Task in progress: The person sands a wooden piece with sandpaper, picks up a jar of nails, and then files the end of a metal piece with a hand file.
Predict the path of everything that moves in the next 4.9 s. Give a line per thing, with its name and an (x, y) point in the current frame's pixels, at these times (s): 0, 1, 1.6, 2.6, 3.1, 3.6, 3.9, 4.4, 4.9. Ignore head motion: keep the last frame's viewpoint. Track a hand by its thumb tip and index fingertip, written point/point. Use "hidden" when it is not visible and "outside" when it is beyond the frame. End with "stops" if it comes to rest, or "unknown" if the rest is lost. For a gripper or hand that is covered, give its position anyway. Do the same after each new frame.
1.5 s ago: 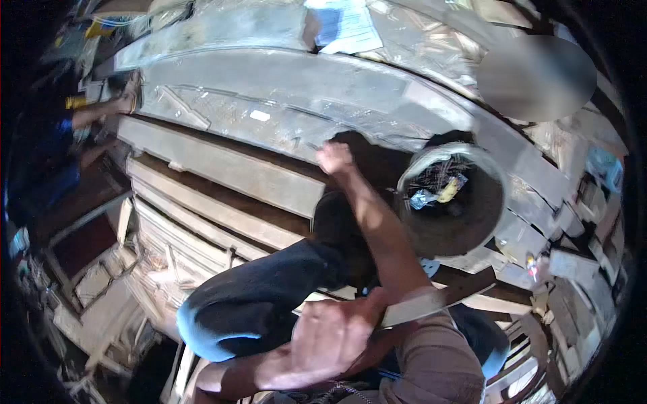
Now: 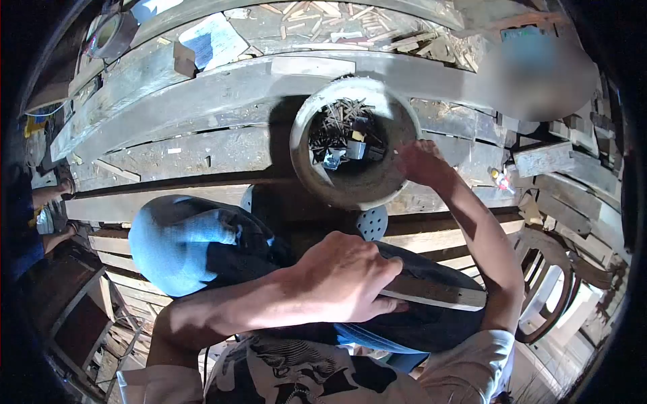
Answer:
wooden stick: (420, 292) (396, 270) (349, 252) (269, 196) (470, 123) (418, 73) (386, 59) (394, 78) (431, 86)
reddish sandpaper: (349, 35) (349, 35) (349, 35) (371, 24) (495, 253) (478, 226) (463, 199) (452, 181) (459, 186)
left hand: (398, 305)/(371, 277) (373, 277)/(360, 251) (329, 282)/(323, 252) (323, 246)/(301, 235) (494, 248)/(468, 232) (470, 227)/(457, 219) (441, 209)/(440, 179) (427, 193)/(424, 177) (429, 203)/(428, 172)
right hand: (399, 165)/(402, 154) (372, 149)/(370, 144) (357, 47)/(359, 39) (379, 5)/(352, 17) (519, 251)/(505, 238) (494, 227)/(479, 205) (490, 205)/(473, 193) (471, 195)/(466, 170) (478, 205)/(479, 180)

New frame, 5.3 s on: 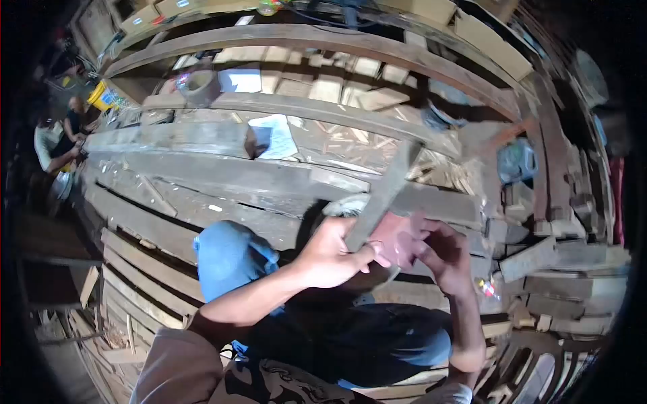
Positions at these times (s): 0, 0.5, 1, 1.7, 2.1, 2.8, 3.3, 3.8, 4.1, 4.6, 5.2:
wooden stick: (382, 197) (370, 188) (392, 199) (387, 230) (380, 229) (388, 221) (404, 224) (410, 235) (399, 239) (403, 235) (411, 234)
reddish sandpaper: (398, 238) (398, 231) (442, 224) (422, 202) (418, 200) (407, 202) (430, 213) (435, 226) (422, 228) (422, 226) (433, 222)
left hand: (381, 247)/(383, 242) (377, 244)/(374, 244) (383, 230)/(374, 239) (399, 246)/(387, 241) (394, 237)/(374, 229) (374, 224)/(376, 240) (397, 240)/(388, 214) (395, 252)/(393, 229) (398, 249)/(391, 227) (393, 253)/(393, 233) (395, 258)/(401, 214)
right hand: (415, 245)/(414, 226) (420, 244)/(417, 234) (439, 243)/(447, 232) (422, 219)/(426, 213) (418, 219)/(420, 200) (408, 222)/(406, 221) (419, 230)/(423, 211) (422, 240)/(418, 231) (405, 247)/(406, 239) (412, 244)/(406, 240) (436, 226)/(417, 209)

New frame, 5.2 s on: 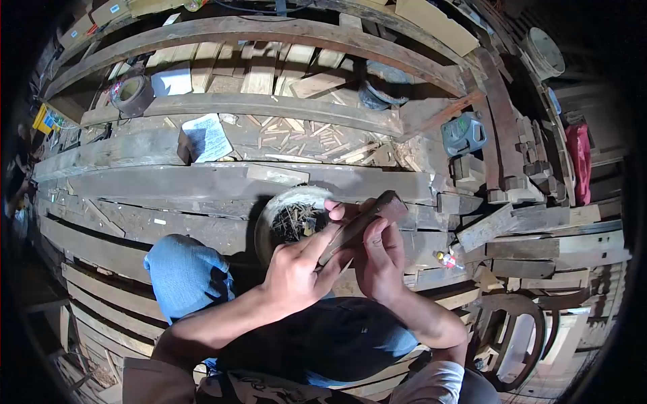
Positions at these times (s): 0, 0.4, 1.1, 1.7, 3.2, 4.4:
wooden stick: (351, 232) (355, 232) (367, 242) (365, 247) (328, 256) (325, 260)
reddish sandpaper: (374, 217) (375, 218) (388, 231) (388, 234) (340, 252) (334, 257)
left hand: (339, 258)/(338, 212) (339, 257)/(339, 214) (344, 258)/(344, 237) (352, 264)/(356, 234) (321, 269)/(324, 254) (327, 281)/(328, 264)
right hand: (378, 221)/(355, 205) (381, 214)/(363, 218) (394, 222)/(380, 217) (399, 223)/(383, 221) (352, 266)/(335, 243) (353, 278)/(334, 250)

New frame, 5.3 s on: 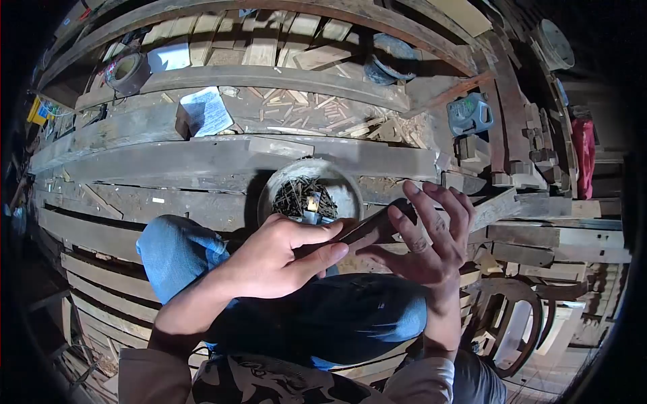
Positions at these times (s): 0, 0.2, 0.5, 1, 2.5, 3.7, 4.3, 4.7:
wooden stick: (346, 239) (351, 240) (354, 239) (368, 235) (364, 235) (336, 273) (348, 262) (349, 258)
reddish sandpaper: (376, 226) (370, 233) (371, 233) (390, 229) (378, 232) (375, 253) stops
left hand: (341, 253)/(345, 234) (343, 256)/(349, 231) (346, 257)/(361, 223) (342, 258)/(365, 234) (349, 253)/(358, 239) (357, 251)/(352, 278) (362, 268)/(351, 272) (363, 269)/(357, 268)
right hand: (370, 244)/(391, 207) (388, 235)/(381, 210) (392, 239)/(387, 211) (385, 237)/(399, 195) (382, 243)/(382, 229) (378, 270)/(370, 251) (377, 260)/(379, 251) (374, 257)/(378, 244)

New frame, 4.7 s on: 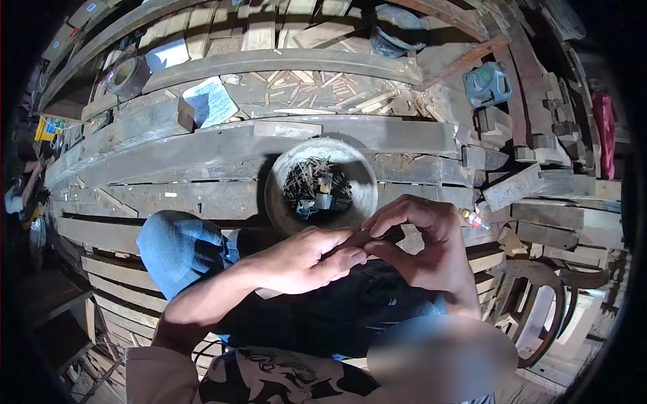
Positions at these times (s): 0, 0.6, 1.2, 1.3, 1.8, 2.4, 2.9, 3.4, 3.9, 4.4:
wooden stick: (346, 248) (345, 246) (362, 250) (368, 251) (389, 252) (415, 275) (434, 291) (434, 330) (395, 367) (434, 360)
reddish sandpaper: (374, 238) (369, 235) (380, 244) (384, 245) (403, 241) (429, 272) (447, 293) (436, 334) (397, 366) (435, 357)
left hand: (363, 260)/(359, 258) (364, 255)/(351, 258) (369, 247)/(364, 260) (373, 253)/(368, 258) (384, 271)/(364, 258) (420, 271)/(433, 231) (422, 307)/(441, 290) (421, 334)/(431, 331) (398, 367)/(407, 361) (436, 364)/(443, 351)
right hand: (375, 247)/(376, 232) (376, 231)/(371, 213) (378, 240)/(378, 227) (384, 247)/(384, 232) (403, 241)/(405, 217) (450, 237)/(442, 233) (447, 299)/(466, 282) (440, 343)/(444, 339) (405, 369)/(399, 366) (362, 381)/(367, 382)

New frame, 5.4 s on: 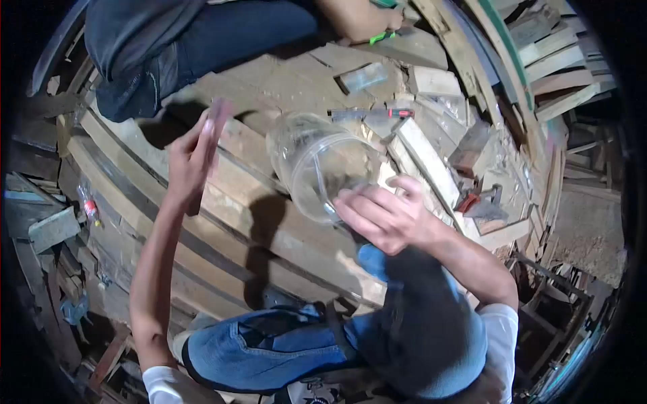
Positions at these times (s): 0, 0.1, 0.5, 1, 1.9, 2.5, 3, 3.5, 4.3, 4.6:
wooden stick: (204, 162) (225, 143) (236, 183) (231, 184) (242, 180) (246, 175) (244, 174) (237, 177) (249, 185) (247, 188)
reddish sandpaper: (216, 121) (239, 115) (244, 164) (237, 167) (252, 167) (251, 164) (252, 162) (246, 161) (260, 166) (258, 169)
clear plastic jar of nails: (323, 167) (312, 170) (317, 180) stops
left hand: (210, 126)/(211, 113) (233, 121)/(233, 102) (242, 174)/(237, 164) (235, 177)/(228, 167) (248, 175)/(244, 166) (249, 173)/(247, 164) (249, 170)/(246, 160) (244, 167)/(239, 158) (258, 173)/(252, 165) (256, 175)/(252, 166)
right hand: (363, 216)/(350, 202) (341, 207)/(326, 195) (336, 210)/(324, 192) (335, 191)/(339, 188) (320, 173)/(314, 169) (325, 176)/(326, 172) (341, 182)/(331, 177) (428, 64)/(409, 62) (418, 66)/(395, 67) (406, 71)/(387, 72)

